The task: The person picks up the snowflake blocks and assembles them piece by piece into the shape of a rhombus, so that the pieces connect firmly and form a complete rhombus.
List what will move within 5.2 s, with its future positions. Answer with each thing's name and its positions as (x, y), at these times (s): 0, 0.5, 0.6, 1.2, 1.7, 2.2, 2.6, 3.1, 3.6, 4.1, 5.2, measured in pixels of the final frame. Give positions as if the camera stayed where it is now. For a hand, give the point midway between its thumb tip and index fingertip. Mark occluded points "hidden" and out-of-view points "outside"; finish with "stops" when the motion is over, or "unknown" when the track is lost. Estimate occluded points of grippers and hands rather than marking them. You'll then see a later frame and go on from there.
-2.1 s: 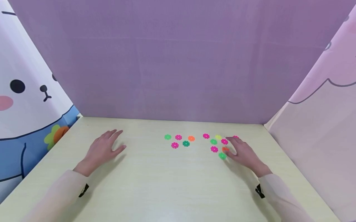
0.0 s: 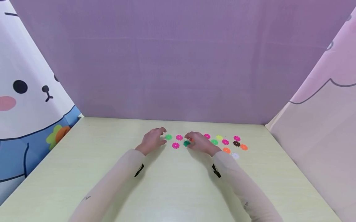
teal snowflake block: (187, 144) (187, 144) (187, 144) (186, 143) (186, 144) (186, 144) (186, 140) (184, 136) (181, 138) (176, 139) (174, 141)
right hand: (185, 143) (184, 144) (184, 144) (184, 144) (184, 145) (185, 142) (185, 139) (184, 135) (181, 136) (176, 138) (174, 139)

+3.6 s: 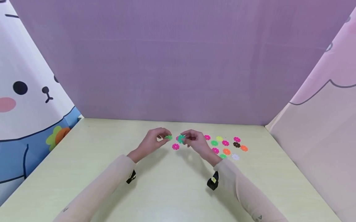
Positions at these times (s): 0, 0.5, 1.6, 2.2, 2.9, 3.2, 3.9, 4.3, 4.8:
teal snowflake block: (181, 139) (176, 140) (174, 142) (173, 142) (170, 141) stops
pink snowflake block: (176, 147) (176, 147) (176, 147) (176, 147) (176, 147) (176, 147) (175, 146) (176, 146) (180, 140)
right hand: (180, 138) (176, 139) (174, 140) (174, 140) (178, 142) (177, 144) (174, 146) (175, 146) (180, 139)

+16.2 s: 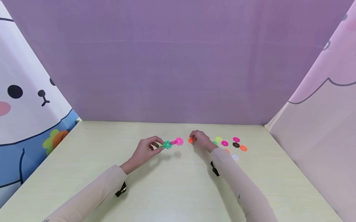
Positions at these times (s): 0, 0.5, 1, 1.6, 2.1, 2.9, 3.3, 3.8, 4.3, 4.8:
teal snowflake block: (167, 145) (166, 144) (166, 143) (167, 144) (167, 144) (167, 144) (168, 147) (165, 147) (165, 152) (164, 154)
pink snowflake block: (179, 141) (177, 138) (176, 137) (177, 137) (178, 137) (177, 137) (177, 138) (175, 139) (172, 142) (171, 143)
orange snowflake block: (191, 140) (192, 141) (192, 137) (188, 139) (185, 139) (184, 138) (182, 138) (180, 139) (178, 141) (178, 143)
left hand: (163, 147) (162, 146) (161, 146) (162, 147) (163, 147) (165, 144) (168, 143) stops
right hand: (190, 141) (192, 140) (192, 138) (189, 139) (186, 139) (184, 138) (183, 139) (181, 140) (179, 142) (178, 144)

